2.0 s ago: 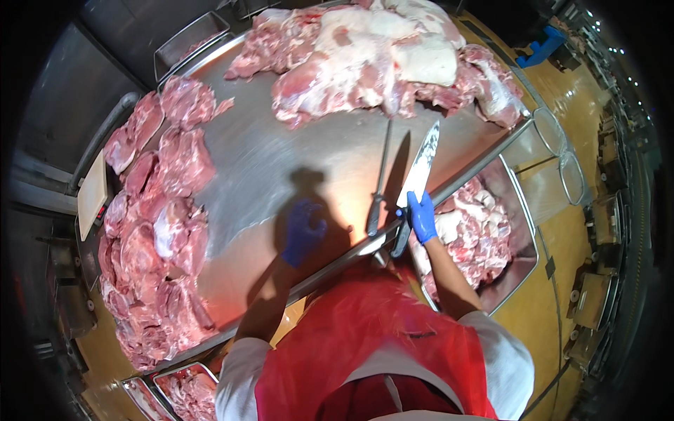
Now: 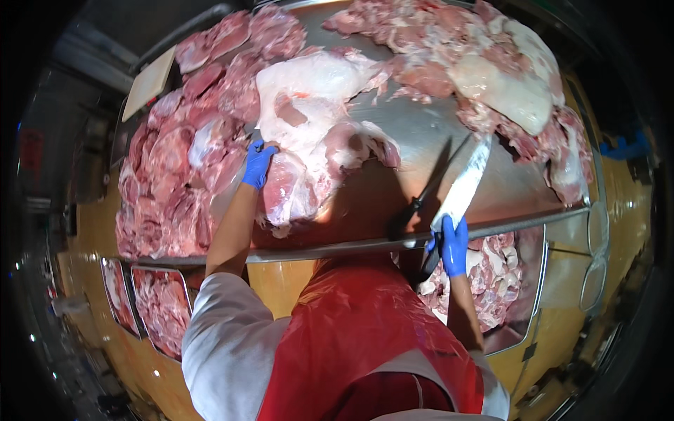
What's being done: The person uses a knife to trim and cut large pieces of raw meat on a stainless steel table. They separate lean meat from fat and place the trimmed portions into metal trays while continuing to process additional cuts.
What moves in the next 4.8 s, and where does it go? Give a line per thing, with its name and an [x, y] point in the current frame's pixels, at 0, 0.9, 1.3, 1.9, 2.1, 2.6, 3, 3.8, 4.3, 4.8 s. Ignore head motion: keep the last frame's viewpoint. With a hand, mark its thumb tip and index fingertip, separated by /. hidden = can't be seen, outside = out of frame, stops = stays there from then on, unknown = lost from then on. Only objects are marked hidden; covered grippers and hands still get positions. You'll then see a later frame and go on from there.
large black-handled butcher knife: [455, 205] [430, 136] [417, 109] [405, 109] [408, 102] [343, 138] [356, 113] [372, 124] [382, 131] [348, 172]
large boneless pork slab: [314, 132] [292, 87] [324, 122] [309, 123] [316, 120] [339, 123] [338, 118] [354, 120] [336, 111] [312, 122]
left hand: [276, 147]/[271, 142] [315, 148]/[315, 120] [331, 198]/[333, 181] [348, 154]/[332, 129] [348, 140]/[333, 120] [298, 115]/[295, 104] [299, 157]/[288, 154] [353, 71]/[346, 53] [334, 161]/[327, 133] [299, 185]/[301, 165]
right hand: [447, 218]/[443, 216] [327, 101]/[328, 104] [412, 116]/[414, 120] [400, 119]/[408, 118] [402, 110]/[408, 112] [341, 154]/[348, 154] [353, 132]/[362, 132] unknown

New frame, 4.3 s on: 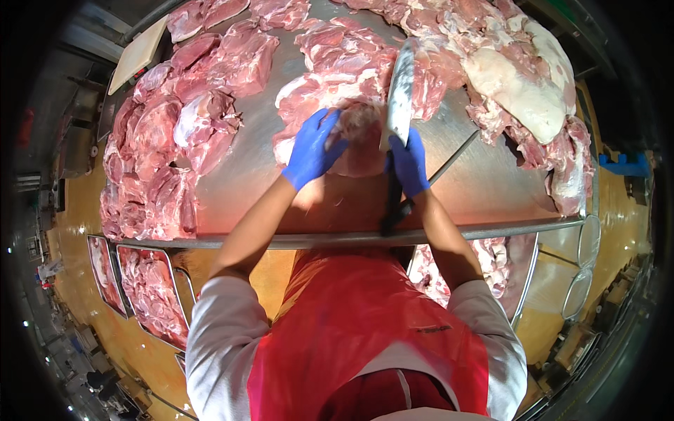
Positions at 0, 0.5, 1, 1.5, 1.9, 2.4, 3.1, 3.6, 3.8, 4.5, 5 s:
large black-handled butcher knife: [398, 121] [356, 160] [402, 171] [356, 119] [319, 152] [321, 124] [292, 89] [298, 161] [319, 179] [389, 170] [417, 112]
large boneless pork slab: [356, 95] [363, 106] [363, 98] [363, 99] [361, 103] [358, 108] [330, 112] [330, 102] [352, 114] [348, 117] [356, 115]
left hand: [342, 146]/[339, 115] [300, 166]/[305, 145] [314, 163]/[307, 162] [302, 162]/[305, 147] [298, 156]/[306, 147] [288, 138]/[296, 128] [286, 148]/[294, 108] [331, 125]/[331, 93] [471, 216]/[476, 187] [309, 72]/[310, 55] [320, 151]/[322, 134]
right hand: [393, 135]/[394, 132] [352, 185]/[359, 180] [383, 177]/[391, 174] [346, 135]/[356, 131] [317, 187]/[327, 158] [309, 179]/[323, 153] [286, 147]/[295, 129] [295, 215]/[305, 201] [321, 237]/[326, 221] [367, 181]/[379, 175] [409, 123]/[410, 125]

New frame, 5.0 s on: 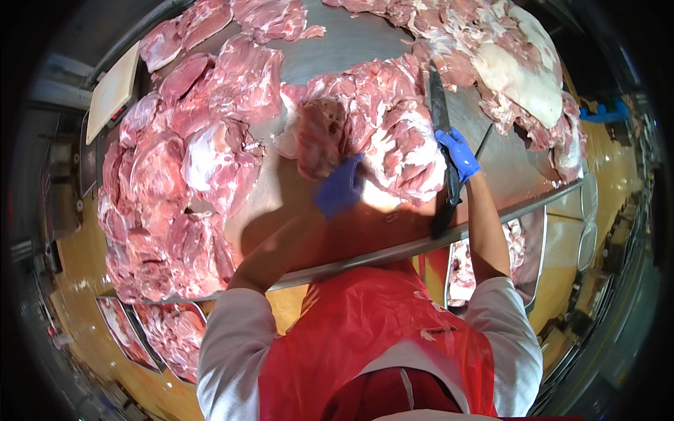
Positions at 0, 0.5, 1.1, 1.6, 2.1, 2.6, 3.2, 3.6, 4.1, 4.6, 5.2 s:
large black-handled butcher knife: [441, 121] [458, 116] [461, 103] [341, 140] [379, 214] [377, 239] [322, 209] [304, 183] [276, 207] [372, 281] [456, 97]
large boneless pork slab: [369, 126] [364, 116] [360, 114] [368, 114] [374, 128] stops
fatty strip of meat: hidden hidden hidden hidden [328, 210] [261, 208] [282, 186] [276, 223] [183, 210] [543, 202] hidden
left hand: [356, 174]/[357, 156] [360, 146]/[349, 126] [329, 129]/[319, 124] [315, 132]/[307, 130] [324, 135]/[327, 130] [205, 206]/[201, 212] [306, 209]/[305, 200] [287, 231]/[291, 230] [150, 179]/[161, 175] [544, 314]/[562, 297] [354, 168]/[338, 148]
right hand: [437, 134]/[435, 134] [450, 119]/[452, 117] [453, 111]/[456, 107] [347, 149]/[334, 135] [369, 205]/[345, 180] [398, 254]/[380, 222] [331, 232]/[330, 200] [305, 206]/[314, 175] [275, 219]/[280, 187] [367, 250]/[374, 227] [452, 100]/[450, 95]

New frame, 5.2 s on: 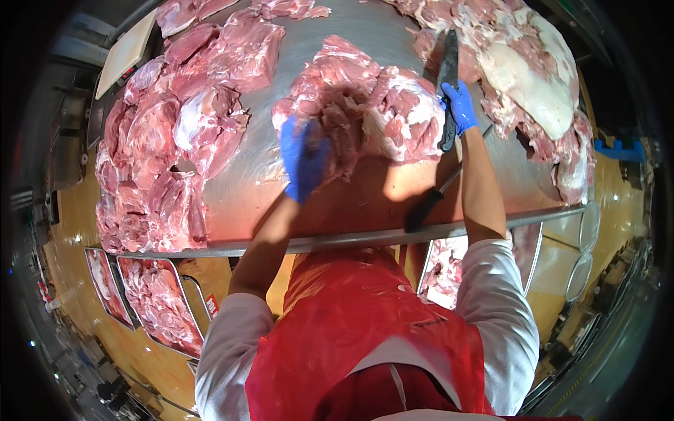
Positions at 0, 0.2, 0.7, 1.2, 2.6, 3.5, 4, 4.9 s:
large black-handled butcher knife: [449, 82] [429, 67] [369, 102] [367, 121] [384, 60] [398, 106] [405, 136] [356, 96]
large boneless pork slab: [358, 107] [355, 102] [361, 97] [356, 106] [354, 91] [366, 106] [353, 105] [316, 121]
fat-marbled meat chunk: hidden hidden hidden [405, 110] [405, 110] [416, 106] [401, 85] [401, 85]
left hand: [325, 143]/[312, 122] [354, 131]/[346, 111] [345, 131]/[341, 110] [342, 133]/[338, 112] [375, 135]/[379, 118] [355, 105]/[355, 105] [355, 152]/[367, 125] [333, 142]/[335, 126]
right hand: [443, 84]/[443, 80] [423, 76]/[423, 69] [371, 133]/[380, 95] [363, 162]/[372, 123] [379, 105]/[388, 77] [370, 182]/[378, 145] [400, 175]/[413, 141] [341, 123]/[348, 104]

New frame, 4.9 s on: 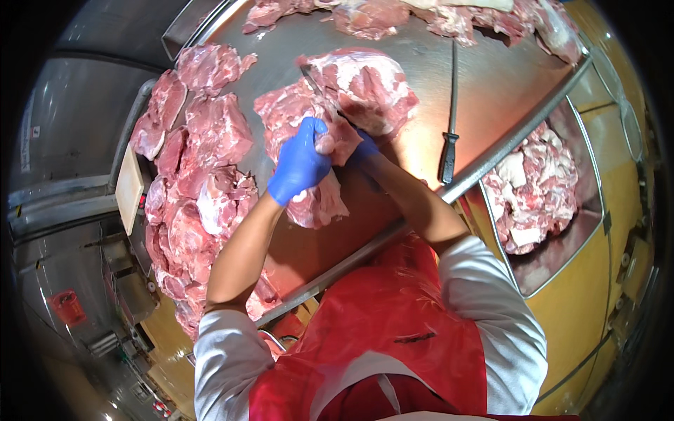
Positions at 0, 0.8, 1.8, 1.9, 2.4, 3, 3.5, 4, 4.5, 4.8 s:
large black-handled butcher knife: [329, 100] [349, 152] [377, 101] [375, 100] [347, 123] [305, 151] [340, 189] [377, 195] [324, 151] [326, 177]
large boneless pork slab: [300, 142] [282, 233] [337, 149] [338, 145] [297, 143] [291, 140] [294, 149] [311, 174] [310, 182] [306, 187]
left hand: [328, 151]/[320, 137] [274, 276]/[265, 272] [310, 145]/[295, 119] [304, 139]/[289, 115] [296, 178]/[292, 185] [298, 171]/[300, 174] [297, 184]/[293, 188] [311, 244]/[303, 244] [336, 218]/[330, 216] [339, 228]/[333, 232]
right hand: [332, 130]/[328, 111] [354, 168]/[357, 166] [376, 111]/[382, 109] [373, 114]/[379, 112] [352, 139]/[354, 135] [305, 158]/[291, 141] [344, 189]/[313, 182] [430, 180]/[388, 176] [337, 160]/[314, 134] [345, 185]/[318, 161]

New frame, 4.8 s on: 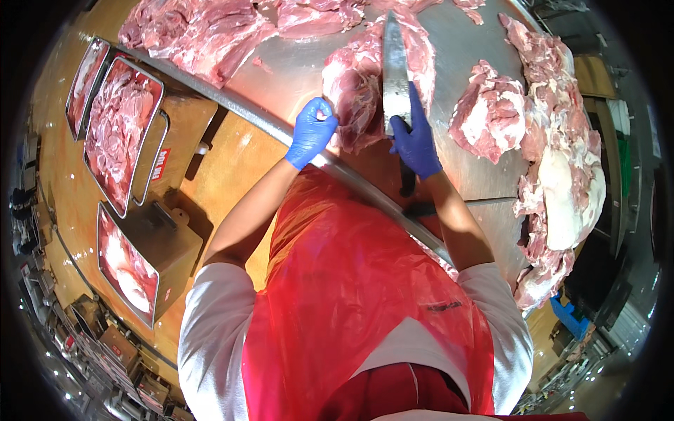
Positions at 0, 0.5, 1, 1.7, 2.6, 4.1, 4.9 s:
large black-handled butcher knife: [397, 100] [349, 147] [321, 103] [303, 66] [452, 90] [380, 94] [337, 92]
large boneless pork slab: [371, 79] [367, 87] [357, 81] [357, 81] [396, 84] [412, 111] [409, 95]
small meat trimming: hidden hidden [315, 60] [559, 307] hidden hidden hidden
small lean meat piece: hidden hidden hidden hidden hidden [361, 81] [391, 40]
left hand: [337, 122]/[331, 117] [331, 98]/[333, 95] outside [481, 335]/[496, 338] [366, 79]/[389, 55] [345, 110]/[352, 98] [396, 22]/[400, 18]
right hand: [395, 121]/[409, 90] [348, 154]/[336, 120] [314, 114]/[310, 102] [300, 88]/[306, 81] [445, 92]/[450, 95] [358, 128]/[379, 106] [331, 86]/[354, 70]

